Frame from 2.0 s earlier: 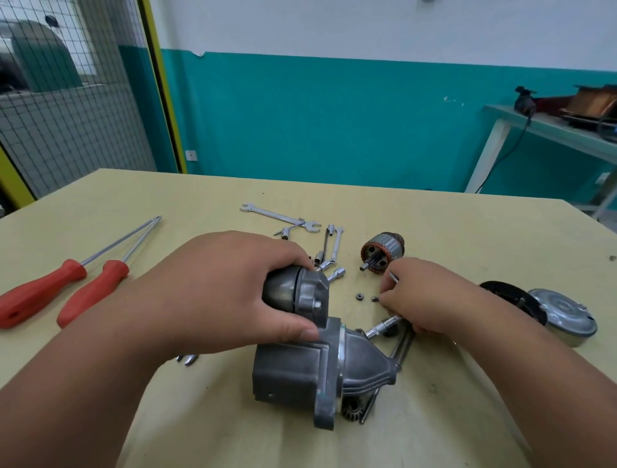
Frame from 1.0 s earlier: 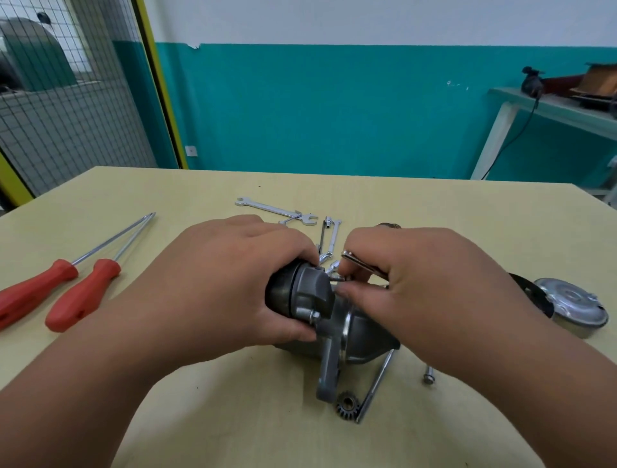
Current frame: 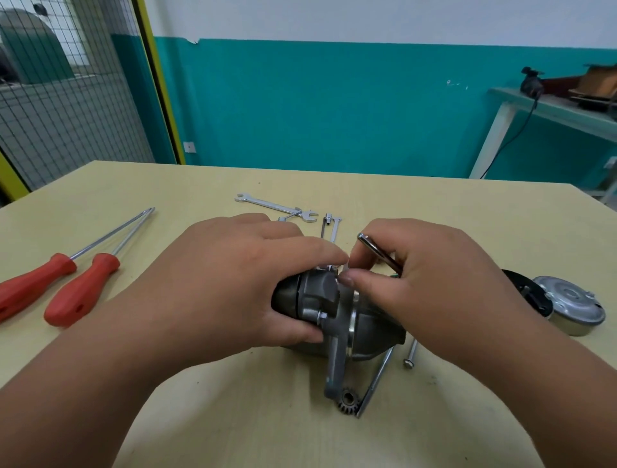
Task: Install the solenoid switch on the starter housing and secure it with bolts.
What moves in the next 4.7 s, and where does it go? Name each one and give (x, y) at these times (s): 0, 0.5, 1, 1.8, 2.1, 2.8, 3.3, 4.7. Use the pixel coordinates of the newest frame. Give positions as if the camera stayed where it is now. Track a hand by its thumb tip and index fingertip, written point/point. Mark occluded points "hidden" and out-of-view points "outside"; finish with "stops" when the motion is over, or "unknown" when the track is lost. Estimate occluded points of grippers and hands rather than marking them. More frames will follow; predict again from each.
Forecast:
gray starter housing with solenoid: (328, 318) (332, 310) (332, 303) (326, 298) (324, 294) (319, 290) stops
T-handle socket wrench: (380, 256) (391, 260) (388, 255) (388, 250) (379, 238) (378, 230) (375, 235) (374, 224)
left hand: (325, 332)/(339, 260) (330, 323)/(336, 255) (332, 320)/(337, 237) (322, 310)/(331, 233) (317, 305)/(324, 230) (310, 304)/(321, 227) (310, 306)/(322, 229) (310, 293)/(301, 251)
right hand: (346, 273)/(356, 273) (405, 217)/(389, 217) (400, 219)/(379, 205) (401, 224)/(374, 203) (394, 224)/(396, 184) (392, 235)/(378, 222) (394, 226)/(389, 219) (395, 233)/(378, 205)

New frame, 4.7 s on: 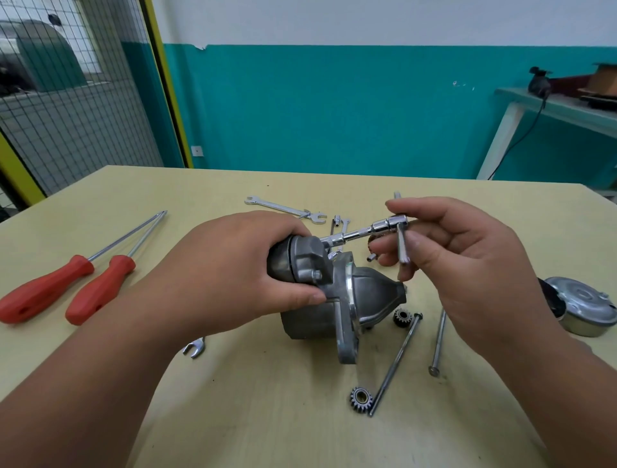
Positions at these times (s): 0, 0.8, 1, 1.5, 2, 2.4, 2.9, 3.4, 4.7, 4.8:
T-handle socket wrench: (386, 225) (392, 231) (388, 224) (385, 235) (388, 228) (387, 232) (389, 241) (393, 235) (398, 246) (396, 244)
right hand: (406, 233)/(390, 206) (419, 227)/(399, 217) (405, 236)/(393, 214) (398, 229)/(398, 212) (416, 235)/(391, 213) (391, 235)/(386, 217) (401, 226)/(405, 185) (420, 243)/(393, 196) (419, 216)/(404, 175) (420, 222)/(397, 185)

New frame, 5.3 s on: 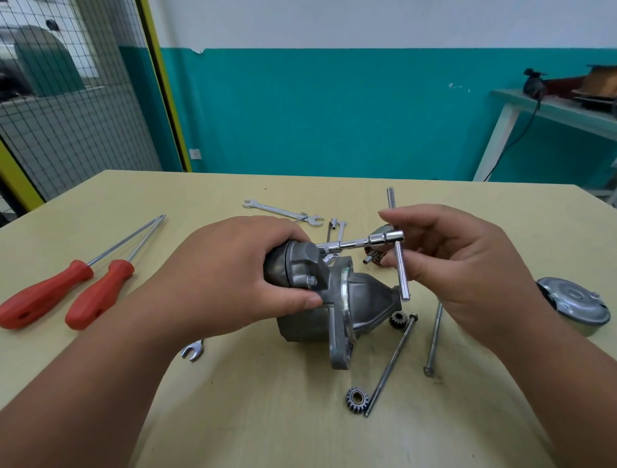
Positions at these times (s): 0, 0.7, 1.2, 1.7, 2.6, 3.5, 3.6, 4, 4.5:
gray starter housing with solenoid: (327, 292) (326, 296) (333, 303) (336, 303) (342, 305) (353, 304) (354, 305) (343, 293) (339, 301)
T-handle socket wrench: (386, 237) (376, 247) (376, 257) (381, 254) (395, 254) (399, 244) (401, 246) (395, 245) (366, 262)
left hand: (321, 296)/(311, 256) (323, 300)/(318, 246) (331, 308)/(322, 259) (334, 309)/(322, 259) (340, 313)/(324, 265) (358, 314)/(337, 261) (358, 314)/(337, 258) (344, 293)/(326, 248) (343, 292)/(323, 249)
right hand: (379, 255)/(379, 216) (392, 240)/(399, 234) (384, 232)/(357, 251) (391, 222)/(359, 247) (421, 225)/(371, 261) (424, 187)/(376, 243) (426, 190)/(378, 244) (426, 205)/(397, 240) (395, 234)/(373, 264)

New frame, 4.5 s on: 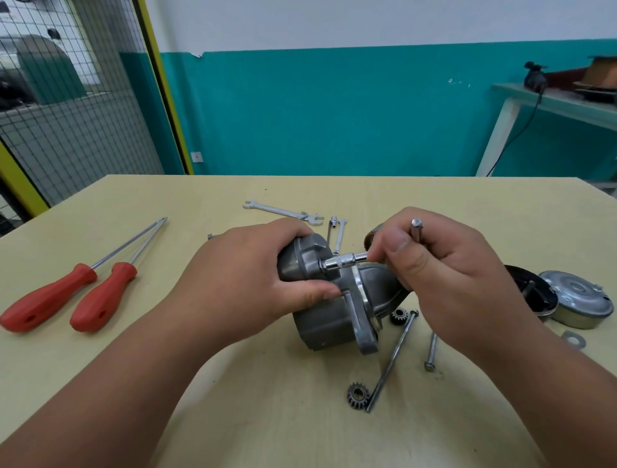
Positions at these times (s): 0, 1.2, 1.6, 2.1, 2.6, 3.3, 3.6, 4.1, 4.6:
gray starter housing with solenoid: (337, 297) (333, 296) (331, 296) (331, 295) (331, 295) (330, 294) (328, 290) (325, 287) (329, 300)
T-handle socket wrench: (362, 258) (382, 235) (390, 236) (392, 257) (396, 253) (391, 240) (382, 227) (373, 219) (355, 247)
left hand: (340, 288)/(321, 246) (333, 274)/(315, 246) (333, 275)/(314, 249) (332, 274)/(313, 251) (330, 274)/(314, 251) (328, 269)/(312, 249) (323, 264)/(312, 246) (313, 263)/(308, 244) (333, 288)/(313, 252)
right hand: (390, 230)/(370, 260) (390, 226)/(374, 158) (405, 247)/(367, 213) (402, 212)/(379, 233) (415, 210)/(389, 213) (390, 241)/(379, 214) (393, 239)/(388, 188) (395, 237)/(377, 219) (381, 254)/(354, 234)

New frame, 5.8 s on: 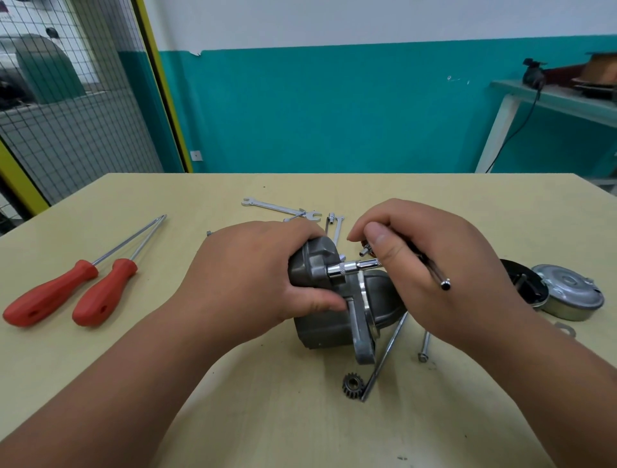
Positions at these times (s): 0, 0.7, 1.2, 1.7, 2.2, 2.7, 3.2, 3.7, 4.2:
gray starter housing with solenoid: (339, 297) (334, 300) (334, 300) (337, 299) (298, 223) (253, 198) (322, 255) (321, 244) (267, 214)
T-handle socket wrench: (372, 263) (354, 274) (359, 275) (397, 246) (398, 235) (339, 305) (344, 314) stops
left hand: (351, 301)/(326, 249) (340, 304)/(322, 256) (345, 310)/(317, 261) (336, 307)/(319, 253) (285, 214)/(267, 198) (237, 183)/(255, 200) (305, 224)/(332, 252) (324, 266)/(326, 232) (243, 181)/(242, 180)
right hand: (375, 227)/(354, 242) (360, 248)/(342, 246) (370, 243)/(343, 249) (407, 216)/(379, 212) (394, 240)/(380, 242) (336, 316)/(314, 297) (334, 283)/(354, 176) (327, 287)/(343, 217) (380, 210)/(365, 195)

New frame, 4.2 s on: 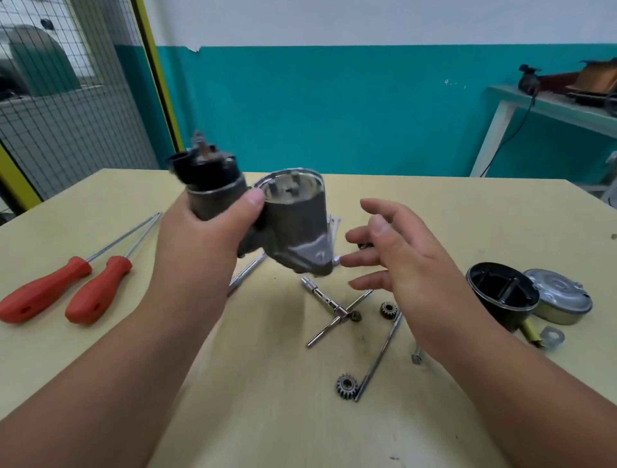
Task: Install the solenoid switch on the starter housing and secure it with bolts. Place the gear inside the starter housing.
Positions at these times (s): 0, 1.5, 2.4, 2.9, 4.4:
gray starter housing with solenoid: (265, 214) (297, 251) (287, 246) (288, 248) (296, 252)
small planetary gear: (389, 310) hidden hidden (390, 313) (337, 237)
left hand: (242, 181)/(240, 180) (295, 234)/(286, 214) (282, 218)/(280, 206) (277, 219)/(274, 211) (296, 228)/(282, 214)
right hand: (377, 213)/(362, 198) (329, 264)/(314, 219) (337, 257)/(331, 214) (380, 289)/(386, 288) (349, 251)/(331, 217)

